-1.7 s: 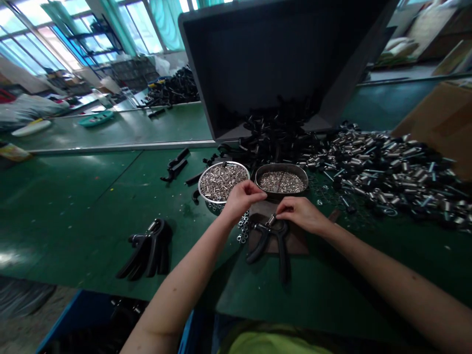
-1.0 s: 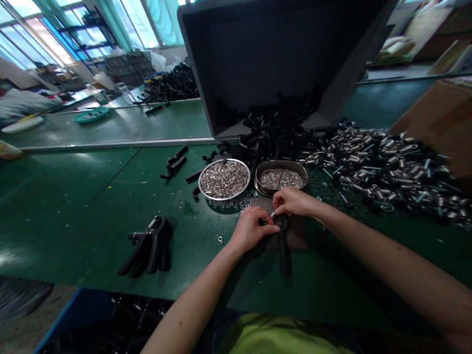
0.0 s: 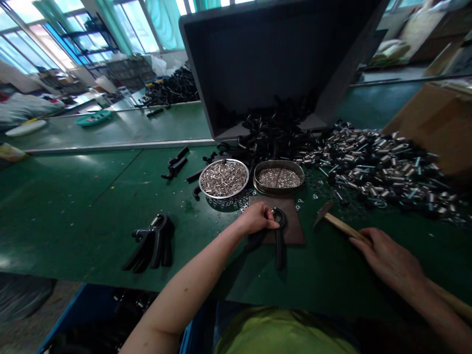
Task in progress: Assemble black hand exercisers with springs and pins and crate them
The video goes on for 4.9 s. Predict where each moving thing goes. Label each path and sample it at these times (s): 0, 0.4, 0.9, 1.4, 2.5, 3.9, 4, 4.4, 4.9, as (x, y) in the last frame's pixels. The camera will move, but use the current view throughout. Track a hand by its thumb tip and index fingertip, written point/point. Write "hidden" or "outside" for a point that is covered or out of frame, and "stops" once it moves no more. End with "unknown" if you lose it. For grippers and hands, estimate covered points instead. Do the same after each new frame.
wooden-handled hammer: (345, 228) (308, 210) (302, 211) (310, 220) (324, 219) (324, 219) (324, 219) (338, 229) (313, 222)
left hand: (279, 226)/(270, 224) (280, 227)/(271, 224) (279, 228)/(271, 224) (279, 227)/(270, 221) (266, 218)/(263, 220) (279, 225)/(273, 223) (280, 226)/(273, 224) (273, 234)/(265, 220) (267, 239)/(264, 235)
right hand: (350, 236)/(355, 239) (319, 220)/(306, 203) (311, 219)/(299, 208) (320, 229)/(308, 215) (279, 178)/(275, 180) (287, 182)/(275, 176) (289, 184)/(277, 178) (344, 236)/(345, 236) (324, 237)/(307, 218)

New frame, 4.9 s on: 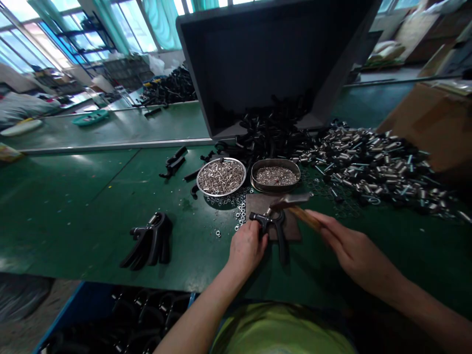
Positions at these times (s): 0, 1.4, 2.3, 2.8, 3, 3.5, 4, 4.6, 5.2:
black hand exerciser: (273, 227) (151, 247) (143, 235) stops
wooden-handled hammer: (307, 217) (336, 215) (350, 226) stops
black exerciser handle with slotted head: hidden hidden (259, 136) (199, 198) (206, 227) (210, 235) (245, 236) (265, 246) (280, 249)
metal spring with adjuster screw: hidden hidden hidden (310, 163) (326, 160) (314, 211) (285, 235) (288, 221) (286, 228)
left hand: (264, 236)/(261, 232) (175, 202)/(173, 200) (270, 141)/(272, 141) (212, 192)/(209, 189) (220, 225)/(218, 223) (223, 231)/(218, 233) (274, 239)/(270, 233) (284, 237)/(276, 242) (302, 252)/(294, 249)
right hand: (319, 233)/(302, 215) (335, 211)/(329, 207) (302, 162)/(296, 157) (310, 162)/(309, 166) (323, 159)/(326, 162) (309, 214)/(305, 207) (280, 241)/(276, 236) (282, 226)/(281, 218) (288, 210)/(286, 215)

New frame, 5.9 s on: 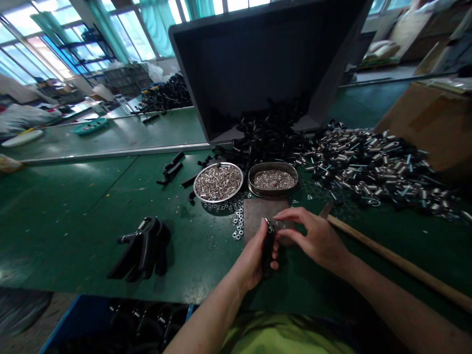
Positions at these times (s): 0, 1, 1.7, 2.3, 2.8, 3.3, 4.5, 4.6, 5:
black exerciser handle with slotted head: (268, 251) (259, 251) (258, 245) (256, 237) (256, 231) (262, 232) stops
metal spring with adjuster screw: (271, 227) (253, 222) (250, 218) (251, 215) (258, 215) (268, 216) stops
left hand: (264, 217)/(282, 238) (255, 223)/(262, 233) (255, 226)/(257, 227) (258, 224)/(259, 226) (269, 236)/(255, 220) (274, 245)/(261, 221) (273, 245)/(266, 216) (274, 245)/(266, 216) (272, 240)/(264, 214)
right hand: (283, 225)/(280, 216) (326, 183)/(316, 180) (268, 234)/(265, 229) (267, 228)/(263, 225) (247, 190)/(247, 194) (232, 179)/(229, 179) (284, 185)/(283, 184) (283, 186)/(282, 184) (283, 179)/(279, 181)

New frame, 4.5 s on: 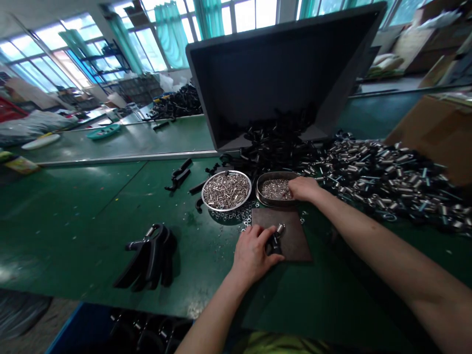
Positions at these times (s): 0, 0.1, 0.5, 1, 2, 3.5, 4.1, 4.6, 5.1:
wooden-handled hammer: (333, 236) (333, 236) (333, 236) (333, 236) (366, 249) (355, 250) (347, 241) (334, 242) (360, 251)
black exerciser handle with slotted head: (271, 246) (271, 246) (272, 245) (264, 248) (283, 251) (281, 244) (276, 252) (275, 247) (294, 257)
metal spring with adjuster screw: (280, 229) (280, 229) (279, 228) (267, 219) (292, 236) (290, 228) (286, 238) (286, 236) (301, 225)
left hand: (283, 260)/(275, 228) (284, 259)/(275, 228) (282, 254)/(273, 226) (254, 223)/(266, 229) (294, 267)/(281, 240) (303, 258)/(277, 234) (287, 268)/(273, 242) (287, 262)/(270, 239) (252, 212)/(252, 204)
right hand: (293, 196)/(292, 195) (292, 197)/(290, 195) (292, 189)/(288, 191) (279, 226)/(280, 229) (329, 241)/(330, 233) (324, 255)/(316, 234) (350, 244)/(348, 245) (340, 252)/(325, 236) (298, 246)/(290, 236)

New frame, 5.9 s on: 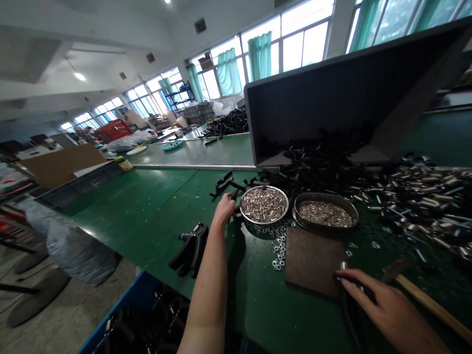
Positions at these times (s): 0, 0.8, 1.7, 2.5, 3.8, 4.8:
black exerciser handle with slotted head: (351, 307) (345, 323) (330, 290) (326, 312) (318, 286) (317, 284)
metal spring with adjuster screw: (344, 266) (323, 260) (315, 266) (315, 265) (310, 252) (307, 249)
black exerciser handle with curved hook: (235, 196) (305, 269) (296, 265) (293, 273) (293, 273) (293, 255)
left hand: (236, 202)/(234, 194) (355, 311)/(331, 279) (326, 290)/(300, 240) (325, 301)/(302, 248) (267, 211)/(268, 212) (303, 259)/(304, 252)
right hand: (346, 279)/(336, 275) (336, 277)/(327, 280) (337, 264)/(326, 272) (309, 268)/(313, 277) (274, 212)/(273, 211) (307, 242)/(304, 245)

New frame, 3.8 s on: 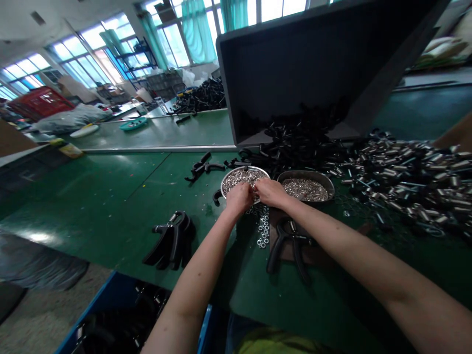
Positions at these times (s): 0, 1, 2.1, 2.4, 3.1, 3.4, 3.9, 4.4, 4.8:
wooden-handled hammer: (364, 229) (364, 229) (335, 218) (353, 237) (355, 252) (372, 247) (374, 250) (374, 250) hidden
black exerciser handle with slotted head: (299, 256) (297, 255) (299, 257) (299, 257) (296, 256) (275, 236) (284, 243) stops
black exerciser handle with curved hook: (277, 248) (276, 232) (279, 229) (278, 231) (279, 229) (297, 248) (307, 253) stops
left hand: (250, 192)/(251, 193) (286, 235)/(287, 228) (286, 240)/(289, 235) (283, 243)/(283, 229) (281, 244)/(288, 230) (301, 248)/(297, 238) (296, 228)/(295, 219) (292, 191)/(291, 190) (293, 187)/(293, 189)
right hand: (257, 192)/(256, 192) (289, 218)/(286, 221) (341, 226)/(328, 213) (353, 240)/(340, 230) (357, 262)/(346, 243) (352, 221)/(344, 220) (309, 193)/(312, 196) (313, 198)/(310, 198) (306, 220)/(304, 221)

